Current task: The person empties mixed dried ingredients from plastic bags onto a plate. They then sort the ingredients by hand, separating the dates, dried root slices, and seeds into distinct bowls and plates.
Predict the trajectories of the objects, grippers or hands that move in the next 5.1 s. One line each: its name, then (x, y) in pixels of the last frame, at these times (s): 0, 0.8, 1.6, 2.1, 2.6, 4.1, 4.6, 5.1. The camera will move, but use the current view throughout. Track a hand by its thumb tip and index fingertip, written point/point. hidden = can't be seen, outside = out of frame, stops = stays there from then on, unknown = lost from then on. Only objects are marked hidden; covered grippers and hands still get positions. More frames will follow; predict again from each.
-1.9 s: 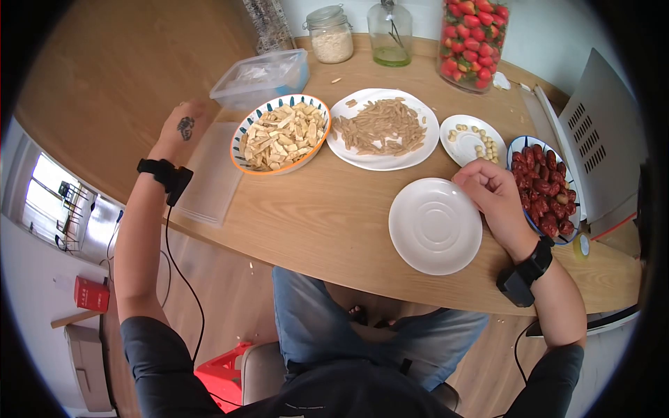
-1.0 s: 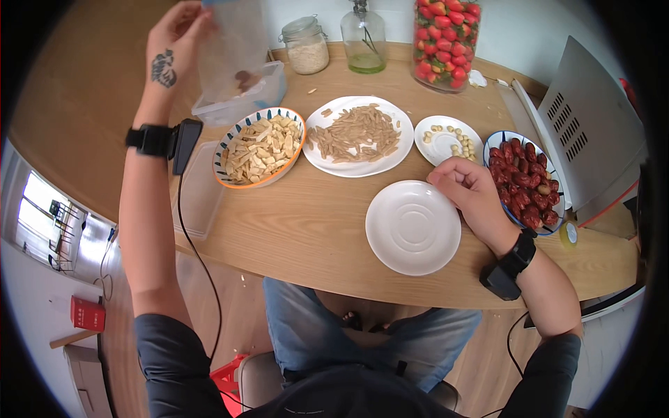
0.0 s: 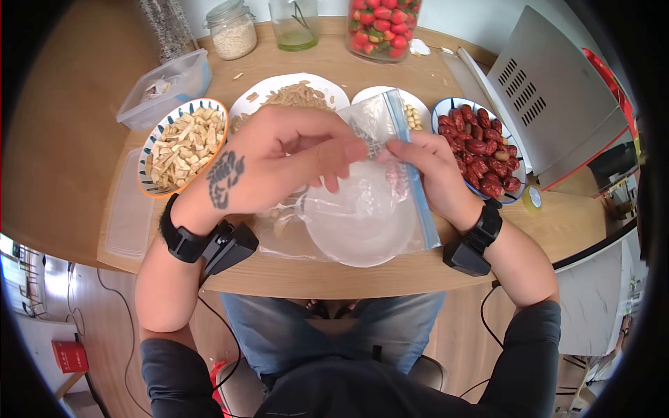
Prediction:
clear zip bag with blue seal: (350, 188) (344, 191) (326, 204) (326, 206) (331, 168) (338, 177) (347, 170) (323, 145)
left hand: (340, 170)/(360, 166) (375, 167)/(370, 173) (366, 176)/(367, 179) (362, 177)/(362, 185) (300, 110)/(292, 125) (271, 108)/(273, 108) (269, 166)/(266, 160) (239, 66)/(239, 78)
right hand: (403, 133)/(378, 157) (387, 154)/(377, 155) (378, 181)/(374, 169) (373, 186)/(375, 180) (404, 142)/(412, 139) (408, 163)/(385, 157) (426, 139)/(405, 155) (434, 149)/(417, 169)

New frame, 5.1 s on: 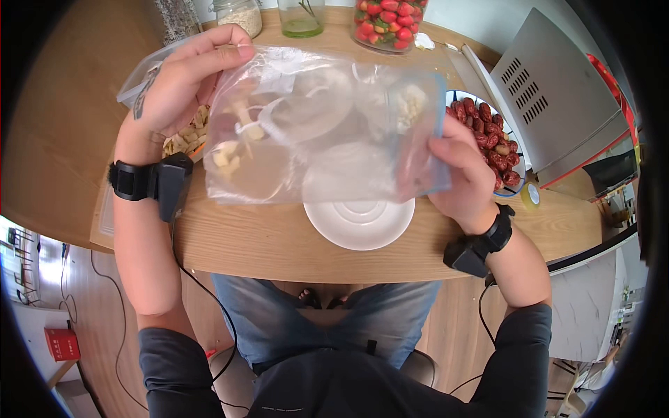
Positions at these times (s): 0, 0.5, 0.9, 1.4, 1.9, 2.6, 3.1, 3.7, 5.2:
clear zip bag with blue seal: (324, 127) (293, 139) (276, 121) (247, 103) (111, 178) stops
clear zip bag with blue seal: hidden hidden hidden hidden hidden (179, 58) (147, 31) (264, 98) (352, 196)
left hand: (246, 44)/(244, 56) (239, 44)/(256, 49) (218, 52)/(236, 8) (164, 47)/(187, 24) (63, 201)/(60, 195) (160, 81)/(170, 71) (130, 6)/(131, 6) (256, 11)/(249, 6) (370, 142)/(371, 140)
right hand: (436, 133)/(419, 152) (411, 149)/(382, 167) (421, 132)/(393, 158) (419, 132)/(389, 128) (410, 145)/(389, 150) (411, 146)/(396, 154) unknown

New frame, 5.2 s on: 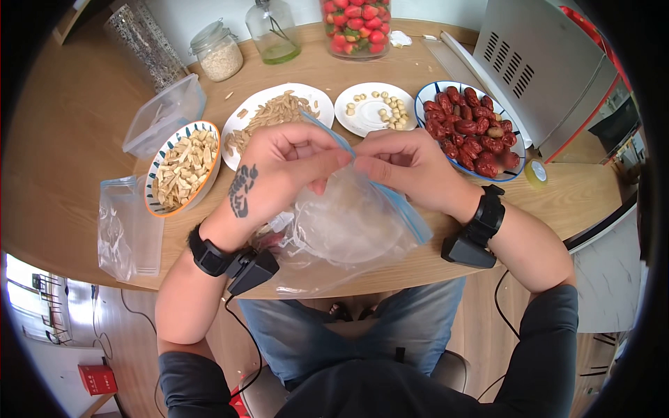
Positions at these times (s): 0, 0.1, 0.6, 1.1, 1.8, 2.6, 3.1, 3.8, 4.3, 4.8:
clear zip bag with blue seal: (334, 214) (332, 215) (329, 212) (316, 195) (296, 180) (315, 178) (280, 184) (281, 152) (302, 122) (302, 111)
left hand: (341, 159)/(343, 157) (340, 158)/(342, 156) (330, 156)/(331, 163) (292, 120)/(301, 132) (228, 117)/(241, 118) (227, 206)/(228, 191) (184, 163)/(194, 147) (173, 109)/(199, 83) (152, 130)/(201, 56) (206, 111)/(239, 89)
right hand: (358, 166)/(342, 160) (358, 167)/(343, 155) (361, 162)/(350, 151) (379, 143)/(360, 147) (388, 137)/(364, 126) (401, 118)/(345, 126) (389, 126)/(336, 135) (376, 122)/(349, 117) (380, 125)/(354, 112) (380, 122)/(354, 113)

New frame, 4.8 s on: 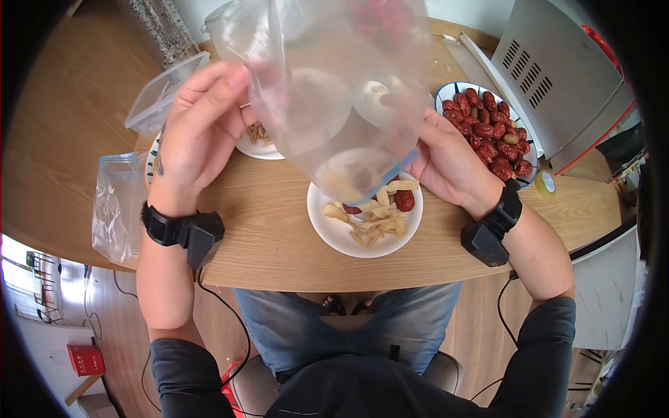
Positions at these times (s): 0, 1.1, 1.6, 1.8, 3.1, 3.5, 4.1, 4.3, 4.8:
clear zip bag with blue seal: (329, 94) (51, 156) (119, 196) stops
clear zip bag with blue seal: hidden hidden hidden (161, 94) (175, 70) (275, 149) (361, 208) (360, 207) (349, 219)
left hand: (228, 81)/(266, 63) (43, 217)/(31, 205) (95, 190)/(95, 167) (132, 179)/(134, 174) (103, 11)/(102, 5) (257, 120)/(289, 80) (352, 170)/(371, 123) (353, 169)/(376, 120) (356, 175)/(365, 165)
right hand: (403, 115)/(377, 103) (404, 114)/(380, 115) (398, 118)/(378, 121) (400, 119)/(381, 122) (403, 122)/(387, 128) (407, 118)/(387, 132) (394, 134)/(374, 138) (391, 149)/(373, 148) (392, 154)/(383, 134)

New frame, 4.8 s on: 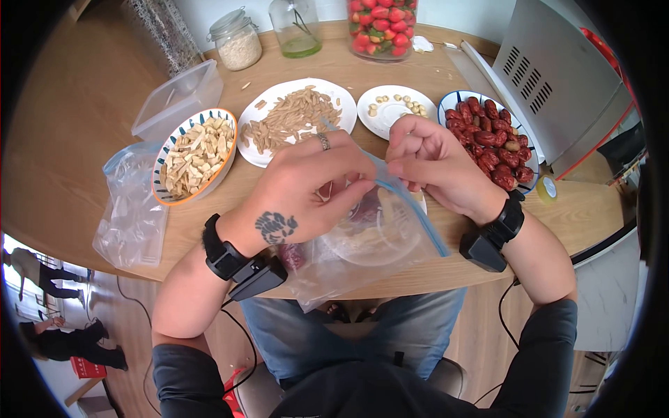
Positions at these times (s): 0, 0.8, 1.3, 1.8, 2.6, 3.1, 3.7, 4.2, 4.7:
clear zip bag with blue seal: (355, 230) (320, 193) (335, 176) (350, 176) (314, 138) (315, 130) (317, 137) (307, 140) (304, 121)
left hand: (361, 187)/(371, 177) (267, 115)/(260, 122) (230, 96)/(236, 94) (287, 221)/(286, 205) (201, 126)/(253, 73) (248, 83)/(265, 80) (250, 93)/(275, 90) (223, 87)/(255, 74) (144, 88)/(191, 54)
right hand: (396, 165)/(387, 146) (417, 156)/(396, 155) (414, 157)/(400, 141) (415, 154)/(408, 145) (427, 166)/(380, 136) (414, 133)/(382, 137) (400, 136)/(385, 152) (413, 126)/(392, 146) (414, 122)/(390, 138)

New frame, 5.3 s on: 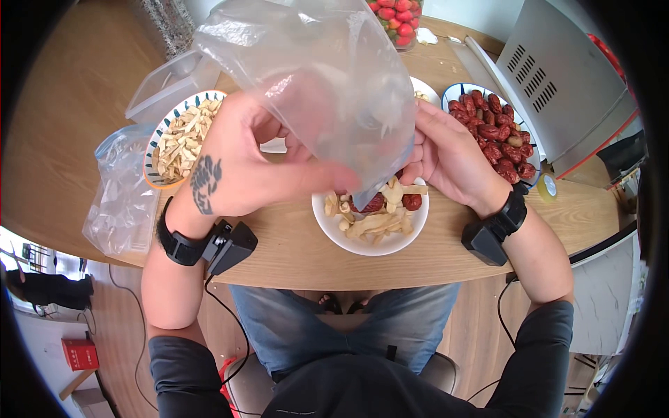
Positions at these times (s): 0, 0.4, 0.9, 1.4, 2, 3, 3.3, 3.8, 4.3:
clear zip bag with blue seal: (324, 84) (262, 52) hidden (116, 190) stops
dried red date: hidden (396, 171) (396, 171) (396, 171) (396, 171) (396, 171) (397, 171) (434, 135) hidden
dried red date: hidden (343, 181) (343, 181) (343, 181) (343, 181) (343, 181) (343, 179) (334, 168) (367, 134)
left hand: (336, 164)/(337, 118) (236, 64)/(247, 50) (31, 179)/(31, 190) (117, 167)/(123, 155) (319, 158)/(344, 138) (337, 158)/(353, 146) (341, 192)/(349, 171) (335, 181)/(350, 161) (359, 142)/(355, 125)
right hand: (419, 102)/(382, 108) (427, 108)/(409, 118) (418, 124)/(404, 125) (425, 125)/(412, 128) (421, 127)/(411, 131) (458, 94)/(459, 90) (410, 177)/(391, 164) (447, 146)/(429, 130) (459, 96)/(451, 74)

